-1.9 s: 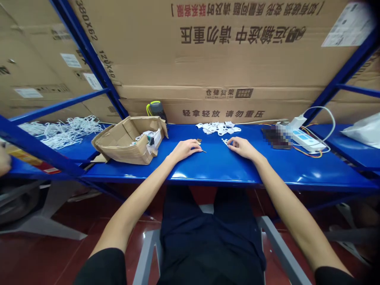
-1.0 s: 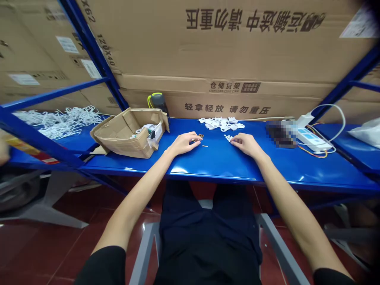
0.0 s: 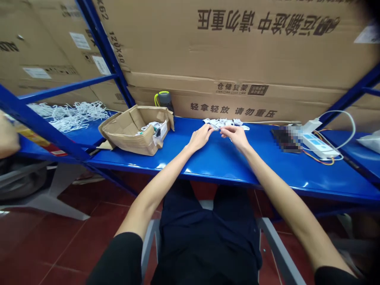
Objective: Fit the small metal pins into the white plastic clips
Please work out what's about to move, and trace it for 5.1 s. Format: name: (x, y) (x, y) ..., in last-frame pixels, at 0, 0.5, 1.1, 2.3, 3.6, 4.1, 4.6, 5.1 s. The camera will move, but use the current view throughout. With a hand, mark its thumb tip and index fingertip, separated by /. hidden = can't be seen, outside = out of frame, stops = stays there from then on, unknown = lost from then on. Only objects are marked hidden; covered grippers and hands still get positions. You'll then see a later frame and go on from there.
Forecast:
small brass pin: (214, 129) (215, 134) (215, 133) (216, 134) (213, 148) (214, 152) stops
small white plastic clip: (221, 129) (218, 134) (218, 133) (217, 134) (212, 148) (213, 152) stops
left hand: (213, 129)/(213, 132) (215, 134)/(214, 136) (213, 133)/(213, 135) (215, 133)/(215, 135) (210, 133)/(210, 136) (200, 154)/(201, 151) stops
right hand: (219, 130)/(220, 131) (217, 134)/(217, 136) (217, 134)/(219, 133) (217, 135)/(220, 135) (213, 148)/(213, 149) (221, 153)/(217, 148) (224, 162)/(222, 151) (225, 162)/(222, 153)

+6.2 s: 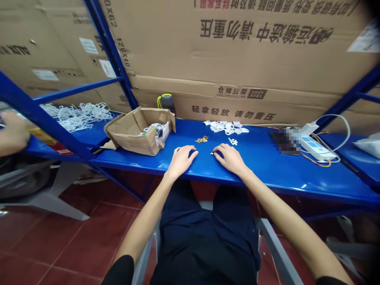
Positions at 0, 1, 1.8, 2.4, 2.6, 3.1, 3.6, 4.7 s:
small brass pin: hidden (212, 147) (218, 138) (219, 138) (218, 138) stops
small white plastic clip: hidden hidden hidden (235, 143) (234, 143) (224, 143) (222, 144) (222, 141)
left hand: (197, 152)/(197, 150) (211, 146)/(211, 148) (215, 138)/(215, 139) (216, 138)/(215, 139) (216, 137)/(215, 139) (218, 141)/(217, 143) (220, 143)/(217, 143) (219, 140)/(218, 141)
right hand: (215, 153)/(214, 153) (221, 145)/(217, 146) (240, 139)/(234, 138) (236, 141)/(235, 143) (235, 144)/(234, 144) (225, 143)/(224, 145) (223, 143)/(225, 146) (224, 142)/(224, 140)

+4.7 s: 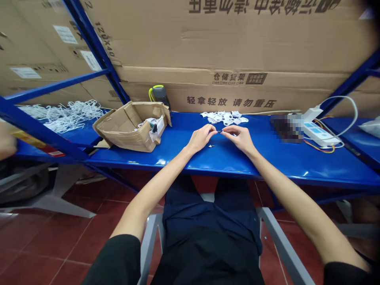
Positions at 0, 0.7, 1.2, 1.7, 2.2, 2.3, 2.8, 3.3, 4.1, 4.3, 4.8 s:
small brass pin: (217, 132) (219, 133) (219, 134) (218, 131) (219, 134) (218, 134) (213, 140) (210, 143) stops
small white plastic clip: (220, 132) (220, 133) (220, 134) (220, 131) (219, 134) (219, 134) (211, 140) (209, 143) stops
left hand: (217, 131)/(216, 133) (218, 133)/(216, 134) (219, 134)/(217, 135) (218, 132)/(217, 131) (217, 135)/(217, 135) (217, 135)/(217, 135) (203, 131)/(203, 132) (193, 136)/(195, 136) (193, 148)/(196, 146) (198, 155)/(197, 143) (198, 154)/(196, 143)
right hand: (222, 133)/(222, 132) (220, 134)/(221, 133) (220, 136)/(219, 136) (223, 131)/(222, 133) (220, 136)/(220, 138) (220, 135)/(219, 137) (213, 140)/(212, 143) (212, 143)/(211, 145) (221, 143)/(216, 139) (224, 155)/(224, 143) (223, 156)/(223, 145)

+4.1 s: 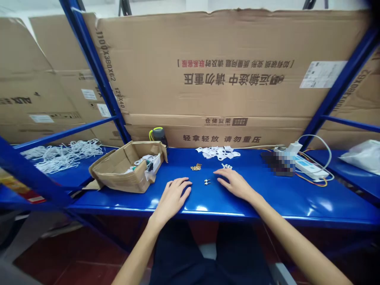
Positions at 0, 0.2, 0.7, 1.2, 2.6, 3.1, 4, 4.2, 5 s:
small brass pin: hidden hidden hidden hidden hidden (202, 173) (208, 167) stops
left hand: (190, 186)/(193, 184) (195, 194)/(194, 180) (195, 193)/(193, 180) (195, 190)/(193, 181) (195, 172)/(198, 170) (200, 173)/(200, 172) (208, 167)/(208, 167) stops
right hand: (218, 179)/(213, 175) (222, 193)/(222, 179) (221, 195)/(220, 181) (230, 183)/(226, 177) (210, 170)/(205, 169) (210, 168)/(206, 168) (211, 168)/(209, 167) stops

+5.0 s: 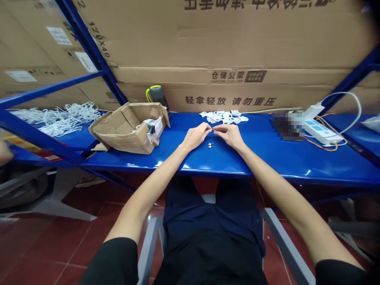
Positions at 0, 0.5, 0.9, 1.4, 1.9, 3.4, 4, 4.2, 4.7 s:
small brass pin: (212, 129) (212, 130) (211, 131) (212, 130) (212, 132) (211, 141) stops
small white plastic clip: (213, 129) (213, 130) (213, 131) (213, 130) (212, 132) (209, 141) stops
left hand: (211, 130)/(211, 131) (211, 131)/(210, 132) (210, 132)/(209, 132) (210, 130)/(210, 132) (211, 131)/(211, 133) (202, 131)/(206, 131) (199, 137)/(201, 137) (197, 136)/(199, 134) (200, 135)/(202, 133)
right hand: (213, 133)/(212, 130) (214, 132)/(213, 131) (214, 132)/(213, 131) (212, 131)/(214, 130) (211, 133)/(213, 132) (212, 141)/(212, 143) (222, 138)/(218, 139) (232, 132)/(228, 132) (229, 132)/(227, 127)

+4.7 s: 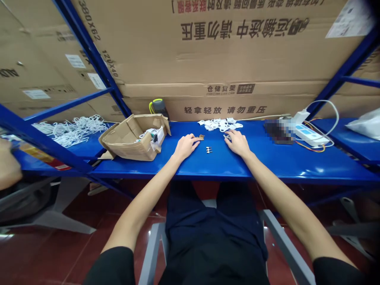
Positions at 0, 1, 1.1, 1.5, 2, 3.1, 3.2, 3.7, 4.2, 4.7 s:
small brass pin: hidden (202, 144) (203, 145) (209, 132) (212, 132) stops
small white plastic clip: (225, 137) (223, 132) (223, 132) (211, 133) (213, 132) (211, 132) (211, 133) stops
left hand: (199, 142)/(201, 139) (203, 145)/(202, 147) (202, 145)/(202, 146) (208, 133)/(208, 134) (212, 133)/(211, 133) stops
right hand: (226, 138)/(224, 134) (224, 132)/(222, 134) (223, 132)/(221, 134) (212, 136)/(209, 133) (213, 133)/(211, 132) stops

